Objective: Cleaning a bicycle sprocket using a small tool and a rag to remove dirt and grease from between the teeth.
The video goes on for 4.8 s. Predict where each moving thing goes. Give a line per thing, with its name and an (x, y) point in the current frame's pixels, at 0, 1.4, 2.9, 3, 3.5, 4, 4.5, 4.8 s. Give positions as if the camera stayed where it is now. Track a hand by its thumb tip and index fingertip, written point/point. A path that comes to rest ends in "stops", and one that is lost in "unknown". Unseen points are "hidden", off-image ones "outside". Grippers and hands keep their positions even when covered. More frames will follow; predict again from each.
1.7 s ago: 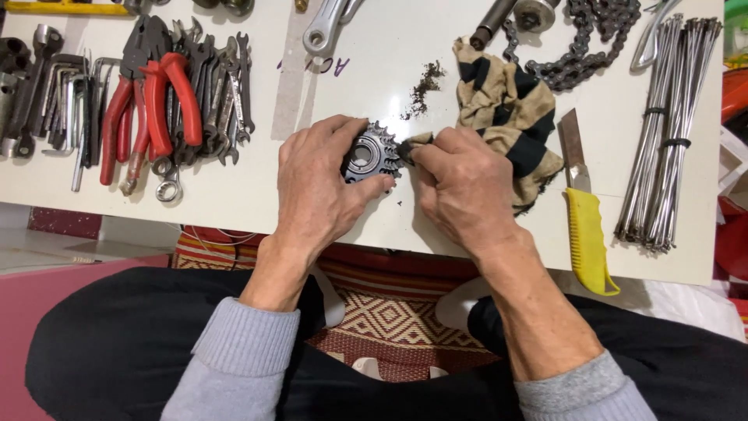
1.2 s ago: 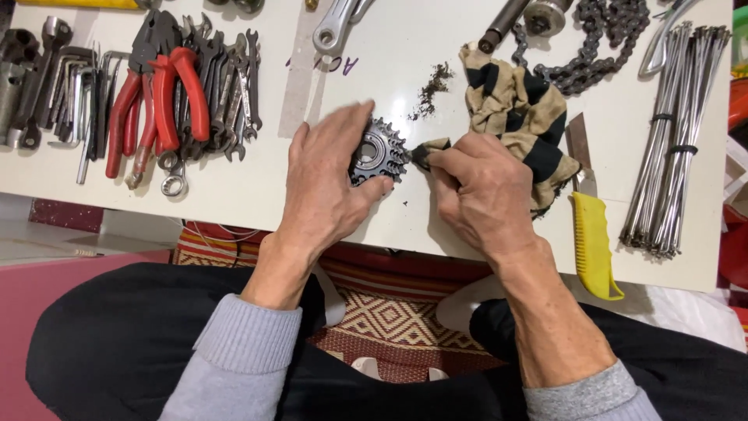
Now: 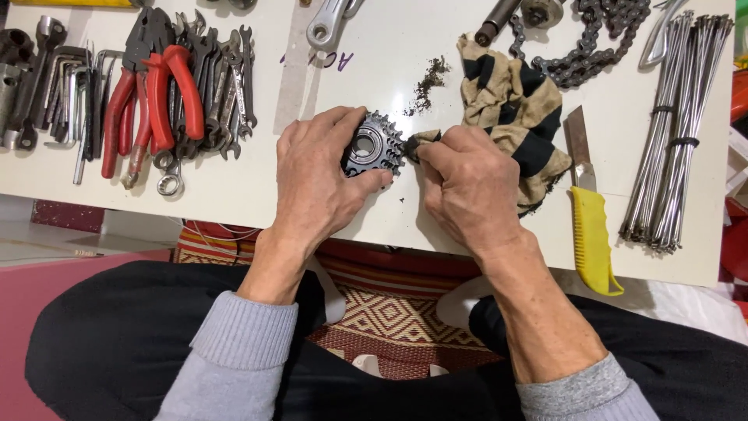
beige and black rag: (514, 111) (514, 114) (527, 163) (533, 160) (516, 165) (533, 178) (524, 182) (529, 185)
small orange-handled screwdriver: hidden hidden hidden hidden hidden (691, 178) (729, 182) (713, 189)
left hand: (390, 181)/(365, 115) (399, 184)/(362, 111) (536, 171)/(529, 154) (531, 168)/(526, 154) (506, 129)/(524, 113) (545, 154)/(549, 163) (541, 150)/(557, 136) (538, 153)/(547, 146)
right hand: (432, 158)/(424, 156) (432, 161)/(424, 159) (604, 155)/(614, 112) (601, 157)/(613, 114) (607, 160)/(618, 129) (616, 148)/(617, 138) (656, 147)/(658, 133) (646, 154)/(647, 145)

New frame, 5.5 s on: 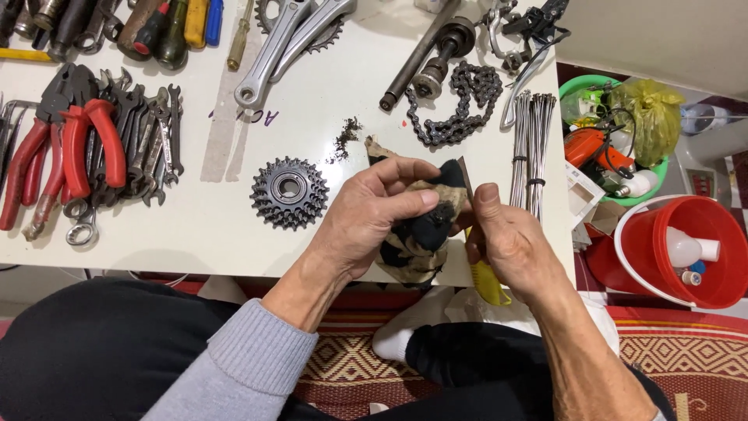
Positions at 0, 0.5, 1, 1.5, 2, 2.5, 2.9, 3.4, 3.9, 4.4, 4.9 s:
beige and black rag: (423, 219) (424, 220) (430, 215) (420, 219) (423, 194) (413, 187) (424, 212) (416, 207) (418, 208) (415, 217) (416, 225)
small orange-handled screwdriver: (475, 240) (489, 253) (495, 232) (501, 252) hidden hidden hidden hidden (482, 245) (484, 248) (498, 223)
left hand: (436, 201)/(430, 173) (440, 197)/(435, 171) (425, 172)/(421, 159) (419, 174)/(418, 166) (451, 216)/(459, 205) (442, 219)/(449, 214) (427, 194)/(437, 191) (438, 215)/(434, 173) (444, 225)/(438, 215) (410, 186)/(424, 182) (427, 204)/(441, 203)
right hand: (489, 181)/(454, 235) (500, 181)/(472, 256) (465, 220)/(477, 227) (479, 199)/(459, 235) (458, 202)/(446, 227) (464, 201)/(468, 148) (466, 194)/(456, 171) (463, 204)/(461, 163) (466, 199)/(454, 184) (468, 201)/(452, 188) (468, 237)/(467, 215)

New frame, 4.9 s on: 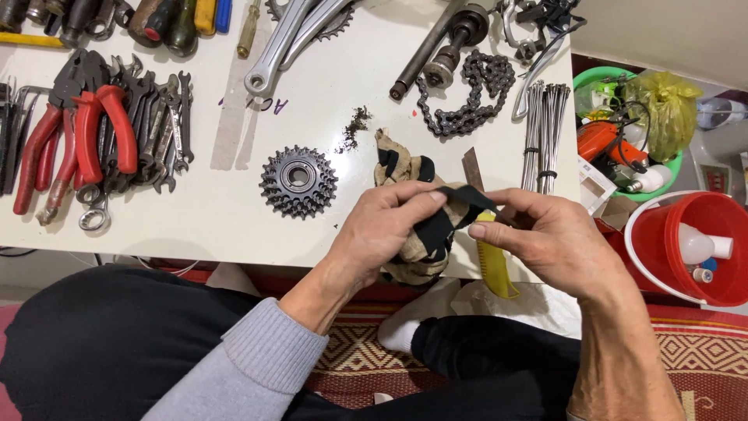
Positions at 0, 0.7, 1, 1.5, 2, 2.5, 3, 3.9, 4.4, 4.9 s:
beige and black rag: (425, 220) (452, 212) (451, 214) (442, 223) (437, 224) (438, 223) (434, 223) (404, 198) (399, 199) (416, 207)
small orange-handled screwdriver: (510, 220) (565, 206) (559, 211) (551, 219) (541, 218) (498, 202) hidden hidden hidden hidden
left hand: (438, 199)/(452, 199) (414, 173)/(432, 188) (420, 176)/(445, 183) (427, 203)/(434, 196) (437, 201)/(436, 195) (432, 207)/(435, 192) (439, 213)/(444, 205) (430, 225)/(426, 204) (429, 215)/(435, 206) (439, 234)/(436, 215)
right hand: (478, 234)/(478, 211) (536, 191)/(529, 187) (526, 187)/(521, 178) (508, 203)/(503, 192) (504, 212)/(492, 201) (503, 191)/(472, 200) (469, 232)/(455, 207) (450, 218)/(452, 211) (435, 232)/(447, 190) (486, 199)/(486, 189)

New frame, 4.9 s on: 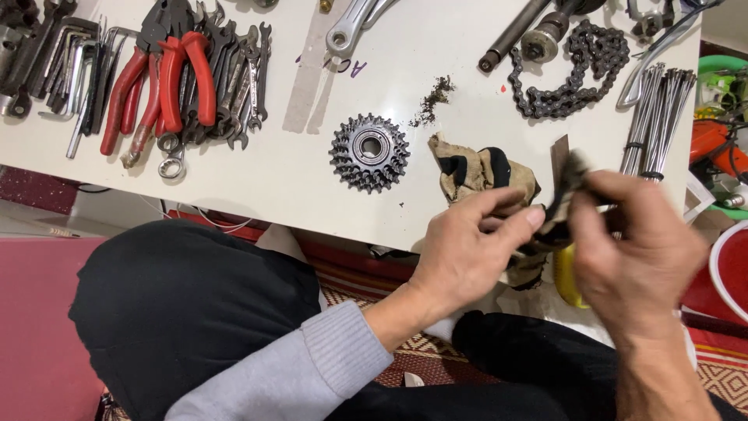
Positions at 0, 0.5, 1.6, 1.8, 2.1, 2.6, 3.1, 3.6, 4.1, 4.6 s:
metal bicycle sprocket cluster: (369, 152) (369, 152) (377, 147) (381, 147) (386, 146) (391, 150) (390, 149) (390, 151) (388, 151) (394, 149)
beige and black rag: (503, 189) (592, 172) (556, 175) (546, 176) (552, 180) (556, 180) (552, 180) (550, 185) (551, 191) (555, 195)
left hand: (531, 223)/(523, 201) (524, 289)/(527, 244) (371, 189)/(372, 118) (378, 187)/(378, 116) (384, 186)/(384, 118) (387, 188)/(388, 124) (390, 188)/(385, 123) (389, 187)/(386, 124) (392, 190)/(388, 120) (393, 189)/(390, 117)
right hand: (590, 191)/(594, 180) (633, 173)/(647, 147) (455, 170)/(442, 168) (443, 187)/(431, 174) (444, 184)/(432, 174) (449, 180)/(433, 175) (453, 166)/(435, 167) (449, 171)/(436, 171) (442, 171)/(440, 169) (448, 170)/(445, 175)

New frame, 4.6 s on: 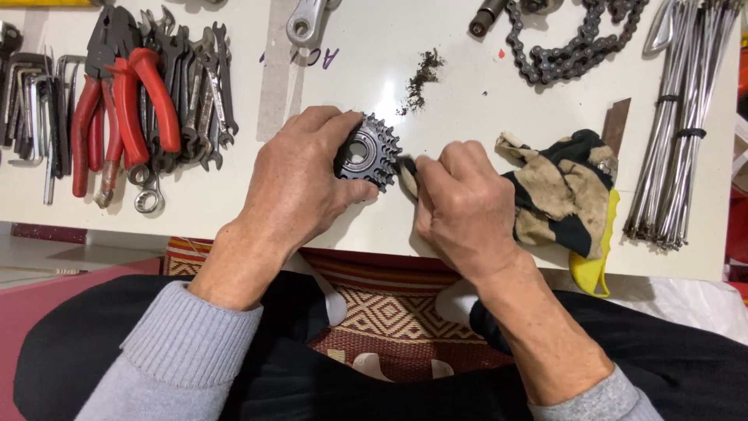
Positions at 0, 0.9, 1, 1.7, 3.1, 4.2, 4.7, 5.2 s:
left hand: (370, 199)/(355, 118) (367, 204)/(357, 123) (367, 204)/(357, 123) (363, 205)/(360, 122) (358, 210)/(364, 126) (378, 197)/(365, 124) stops

